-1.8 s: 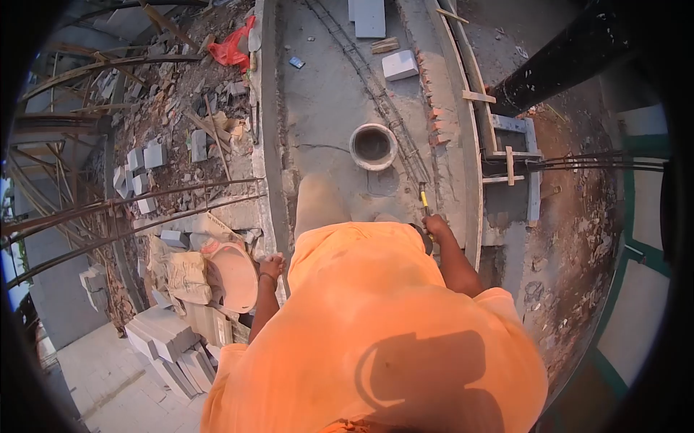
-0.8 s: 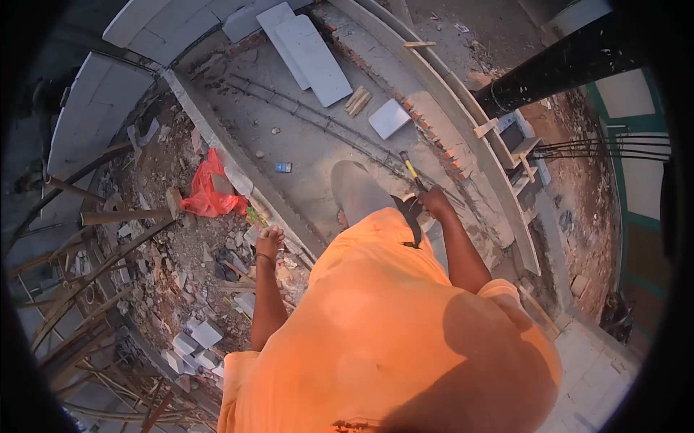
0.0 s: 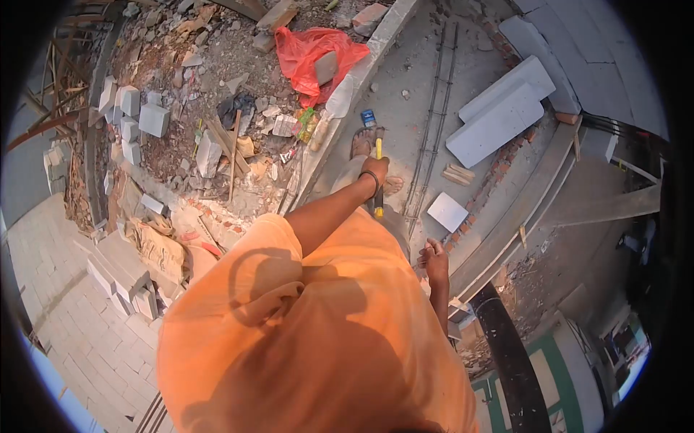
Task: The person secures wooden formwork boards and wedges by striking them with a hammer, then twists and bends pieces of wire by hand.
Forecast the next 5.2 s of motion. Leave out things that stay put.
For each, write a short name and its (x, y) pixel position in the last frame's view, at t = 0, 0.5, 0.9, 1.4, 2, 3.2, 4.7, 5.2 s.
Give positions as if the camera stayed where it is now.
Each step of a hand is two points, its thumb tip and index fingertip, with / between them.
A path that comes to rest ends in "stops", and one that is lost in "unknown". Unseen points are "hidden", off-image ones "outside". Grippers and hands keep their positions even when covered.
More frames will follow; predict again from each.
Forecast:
claw hammer with yellow and black handle: (378, 169) (361, 168) (359, 75) (372, 50) (367, 61) stops
length of thin tie wire: hidden hidden hidden hidden (296, 192) (286, 190) (417, 265) (482, 295)
left hand: (387, 160)/(384, 166) (363, 167)/(354, 167) (357, 80)/(355, 77) (367, 58)/(362, 53) (266, 213)/(265, 217) (266, 192)/(269, 192) (417, 296)/(407, 305) (557, 126)/(541, 162)
right hand: (427, 246)/(426, 240) (376, 161)/(374, 168) (415, 201)/(413, 205) (406, 230)/(403, 228) (404, 231)/(402, 233) (314, 199)/(314, 197) (440, 305)/(442, 302) (405, 316)/(407, 313)

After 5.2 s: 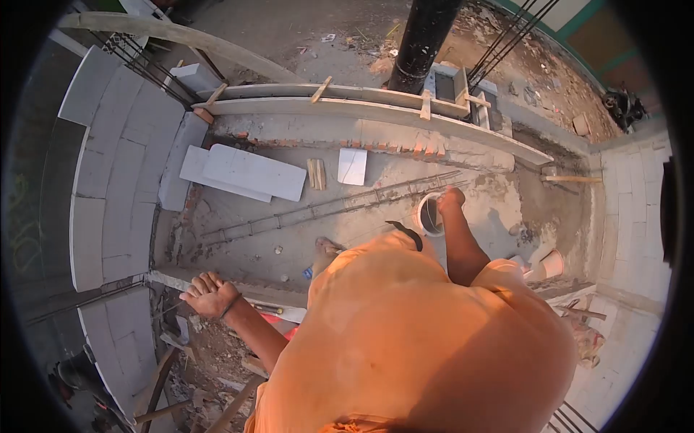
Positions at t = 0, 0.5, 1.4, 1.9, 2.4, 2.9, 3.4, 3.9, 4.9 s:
length of thin tie wire: (352, 173) (308, 172) (325, 151) (339, 178) (376, 139) (369, 131) (292, 150) (357, 93) (293, 111)
left hand: (181, 294)/(201, 294) (225, 136)/(250, 158) (173, 187)/(196, 192) (166, 186)/(167, 173) (223, 70)/(233, 70) (298, 52)/(306, 57) (206, 93)/(213, 96) (260, 60)/(274, 58) (305, 129)/(317, 129)
right hand: (449, 188)/(445, 185) (345, 182)/(348, 164) (408, 142)/(400, 141) (427, 168)/(421, 169) (454, 183)/(445, 181) (417, 178)/(408, 162) (342, 182)/(329, 176) (426, 129)/(422, 128) (255, 74)/(252, 74)

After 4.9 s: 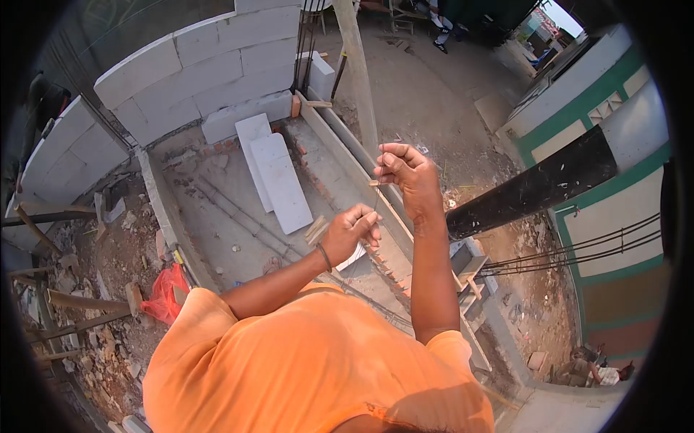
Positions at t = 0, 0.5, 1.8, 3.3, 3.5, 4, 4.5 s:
length of thin tie wire: (377, 195) (368, 164) (406, 226) (360, 214) (362, 190) (420, 200) (370, 237)
left hand: (373, 214)/(378, 221) (362, 168)/(366, 176) (400, 228)/(392, 234) (330, 143)/(325, 160) (338, 135)/(331, 150) (386, 140)/(381, 154) (342, 179)/(344, 195)
right hand: (389, 155)/(386, 149) (380, 152)/(381, 151) (423, 240)/(429, 228) (363, 243)/(362, 246) (397, 219)/(389, 216) (433, 232)/(429, 230) (377, 265)/(377, 264)

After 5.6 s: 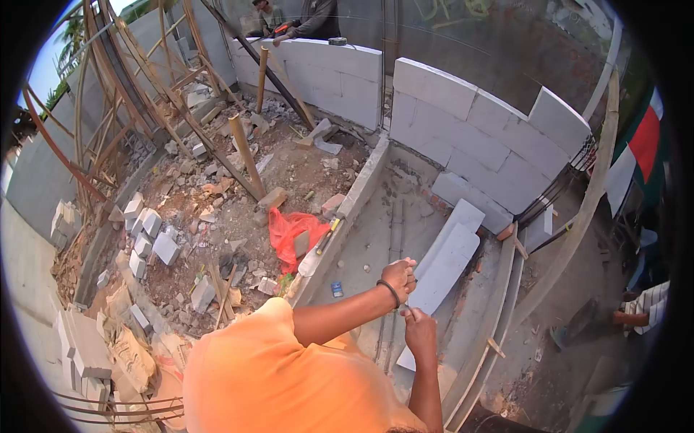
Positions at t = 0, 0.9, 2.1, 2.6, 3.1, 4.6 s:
length of thin tie wire: (406, 303) (416, 328) (417, 267) (405, 223) (384, 244) (295, 286)
left hand: (408, 261)/(410, 264) (430, 284)/(431, 288) (423, 253)/(424, 261) (367, 164)/(371, 167) (297, 200)/(302, 204) (235, 244)/(242, 241)
right hand: (407, 314)/(405, 314) (410, 345)/(398, 345) (416, 288)/(416, 287) (429, 269)/(430, 268) (424, 268)/(425, 267) (335, 318)/(336, 313)

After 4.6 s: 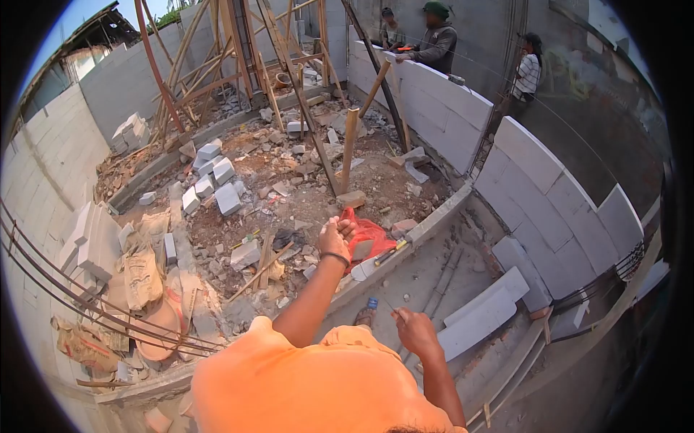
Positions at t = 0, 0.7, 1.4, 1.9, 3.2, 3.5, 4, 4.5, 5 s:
length of thin tie wire: (371, 276) (404, 275) (388, 275) (390, 252) (472, 332) (507, 338) (508, 329) (516, 297) (545, 282)
left hand: (329, 217)/(334, 218) (345, 211)/(351, 215) (349, 183)/(354, 186) (349, 171)/(353, 175) (485, 282)/(478, 285) (503, 295)/(499, 298) (528, 298)/(520, 294) (538, 283)/(533, 278) (538, 280)/(535, 286)
right hand: (398, 317)/(397, 314) (450, 316)/(449, 315) (425, 322)/(421, 321) (453, 296)/(441, 301) (461, 366)/(455, 365) (496, 379)/(490, 373) (486, 352)/(480, 356) (488, 310)/(480, 310) (493, 328)/(489, 336)

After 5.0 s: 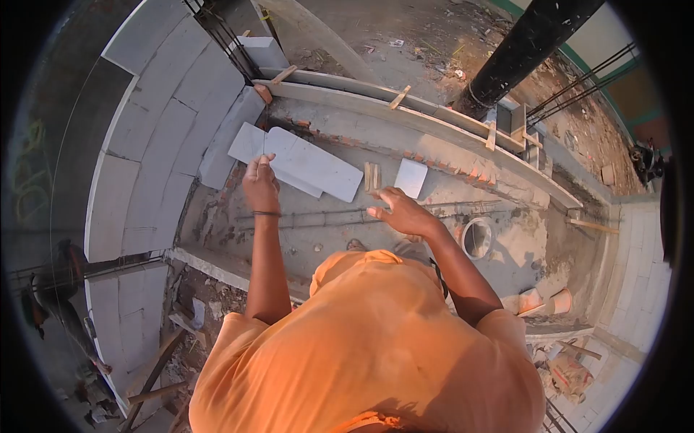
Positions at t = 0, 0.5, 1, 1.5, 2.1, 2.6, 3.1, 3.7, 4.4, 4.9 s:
length of thin tie wire: (266, 146) (388, 234) (404, 236) (435, 228) (464, 205) (470, 200) (536, 172) (531, 142) (446, 160) (430, 148)
left hand: (268, 160)/(278, 160) (354, 253)/(353, 253) (350, 256)/(344, 259) (353, 251)/(350, 251) (374, 220)/(371, 224) (373, 211)/(370, 210) (424, 162)/(425, 163) (444, 152)/(441, 142) (433, 137)/(435, 138) (430, 127)/(428, 131)
right hand: (371, 207)/(373, 197) (443, 193)/(439, 187) (494, 191)/(492, 187) (542, 198)/(544, 189) (569, 184)/(570, 175) (585, 178)/(588, 172) (659, 187)/(659, 182) (624, 118)/(620, 116) (457, 174)/(449, 173) (437, 161)/(432, 159)

